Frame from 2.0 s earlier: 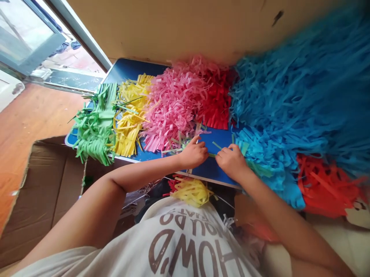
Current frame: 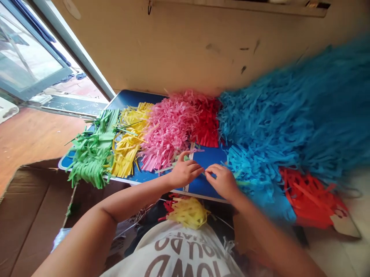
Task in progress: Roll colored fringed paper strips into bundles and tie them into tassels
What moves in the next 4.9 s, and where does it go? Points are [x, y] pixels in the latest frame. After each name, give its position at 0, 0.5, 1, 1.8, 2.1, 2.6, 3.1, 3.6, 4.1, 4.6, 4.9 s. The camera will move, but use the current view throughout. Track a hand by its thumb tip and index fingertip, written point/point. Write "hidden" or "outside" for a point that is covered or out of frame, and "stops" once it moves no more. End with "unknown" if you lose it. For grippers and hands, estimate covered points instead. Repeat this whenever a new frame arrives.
green fringed paper strip: [205, 172] [209, 199] [198, 190] [196, 174] [193, 175] [191, 177] [190, 185] [189, 185] [188, 184] [193, 195] [193, 202]
left hand: [200, 171]/[205, 171] [201, 176]/[204, 176] [202, 173]/[205, 174] [203, 166]/[199, 168] [195, 162]/[194, 164] [199, 163]/[195, 167] [199, 167]/[195, 173] [197, 169]/[196, 174] [197, 166]/[199, 171] [205, 178]/[206, 179] [207, 182]/[208, 183]
right hand: [207, 171]/[205, 174] [204, 177]/[204, 179] [206, 169]/[207, 172] [206, 162]/[205, 166] [231, 144]/[228, 144] [245, 142]/[242, 140] [234, 139]/[234, 138] [237, 138]/[232, 136] [229, 146]/[226, 145] [209, 177]/[212, 174] [212, 183]/[214, 181]

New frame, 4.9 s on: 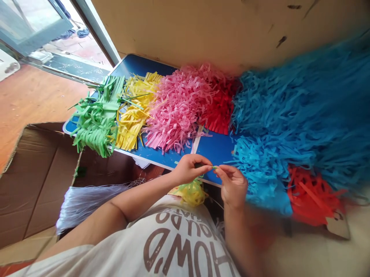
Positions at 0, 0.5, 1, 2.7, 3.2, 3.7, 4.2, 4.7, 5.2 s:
green fringed paper strip: [195, 183] [212, 169] [206, 175] [203, 210] [193, 202] [220, 215] [202, 199] [202, 202] [202, 199]
white string: hidden hidden hidden [256, 239] [255, 240] [262, 232] [221, 197] [223, 198] [221, 194]
left hand: [212, 167]/[212, 168] [212, 171]/[215, 173] [214, 179]/[211, 175] [234, 221]/[224, 220] [221, 205]/[217, 206] [242, 209]/[236, 207] [220, 186]/[214, 184] [223, 190]/[217, 189] [222, 188]/[217, 187]
right hand: [217, 168]/[219, 167] [216, 173]/[215, 170] [215, 174]/[213, 176] [300, 274]/[277, 258] unknown

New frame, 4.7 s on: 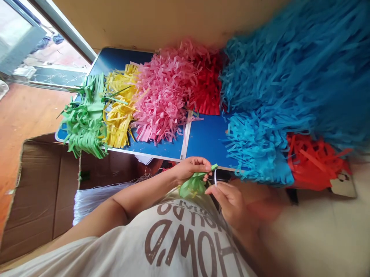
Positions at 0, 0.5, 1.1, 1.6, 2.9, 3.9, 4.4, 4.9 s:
white string: [216, 178] [215, 174] [215, 175] [216, 176] hidden [239, 190] stops
right hand: [212, 188]/[206, 196] [217, 180]/[216, 195] [218, 178]/[213, 189] [215, 184]/[209, 197] unknown

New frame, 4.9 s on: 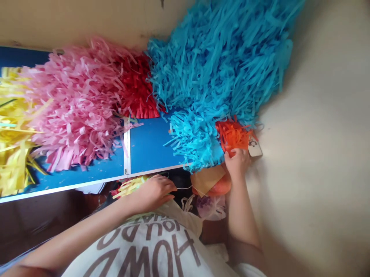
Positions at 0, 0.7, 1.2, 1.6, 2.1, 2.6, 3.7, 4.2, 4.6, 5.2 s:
orange fringed paper strip: [234, 138] [249, 152] [181, 152] [123, 158] [75, 158] [120, 159] [116, 153] [127, 152] stops
left hand: [173, 196]/[176, 191] [182, 196]/[185, 192] [176, 158]/[184, 161] [121, 149]/[135, 144] [35, 165]/[41, 144] [143, 171]/[150, 154] unknown
right hand: [228, 152]/[231, 152] [274, 157]/[274, 158] [172, 167]/[169, 165] [128, 205]/[127, 198] [136, 152]/[142, 147] [150, 152]/[159, 144] [149, 160]/[144, 159] [134, 162]/[130, 151] [209, 143]/[212, 135] [153, 148]/[158, 152]

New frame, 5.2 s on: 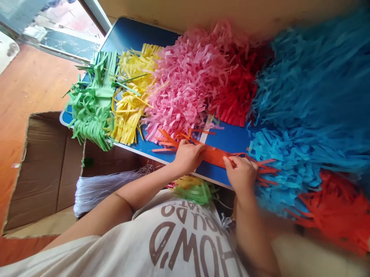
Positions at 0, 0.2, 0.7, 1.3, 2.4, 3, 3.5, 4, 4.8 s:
left hand: [204, 151]/[203, 150] [205, 149]/[202, 149] [203, 149]/[200, 150] [207, 158]/[204, 158] [205, 145]/[198, 148] [208, 152]/[204, 152] [209, 149]/[205, 150] [205, 148]/[200, 147] [212, 154]/[209, 154]
right hand: [226, 157]/[227, 161] [225, 154]/[227, 158] [224, 152]/[227, 157] [227, 164]/[226, 160] [226, 153]/[230, 161] [226, 156]/[225, 158] [218, 155]/[217, 153] [232, 155]/[232, 160] [225, 155]/[224, 158]

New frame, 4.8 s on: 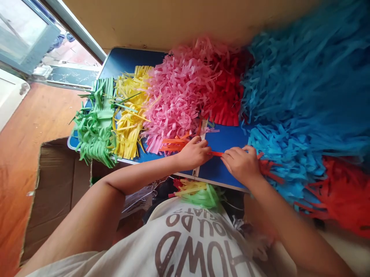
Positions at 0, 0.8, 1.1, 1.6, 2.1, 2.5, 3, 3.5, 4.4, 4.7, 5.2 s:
orange fringed paper strip: [217, 154] [217, 159] [216, 159] [221, 159] [216, 157] [222, 173] [210, 191] [202, 183] [197, 179] [198, 187] [199, 188]
left hand: [212, 157]/[209, 157] [204, 158]/[204, 158] [205, 158]/[202, 157] [210, 162]/[212, 160] [213, 157]/[213, 156] [220, 171]/[223, 166] [218, 172]/[220, 167] [219, 171]/[219, 168] [213, 166]/[213, 166] [216, 172]/[216, 171] [218, 181]/[217, 174]
right hand: [225, 156]/[225, 159] [232, 160]/[231, 163] [232, 158]/[233, 162] [231, 157]/[233, 159] [218, 156]/[218, 159] [224, 168]/[222, 171] [221, 172]/[225, 166] [217, 169]/[222, 170] [223, 166]/[225, 159] [225, 172]/[230, 166] [221, 176]/[222, 173]

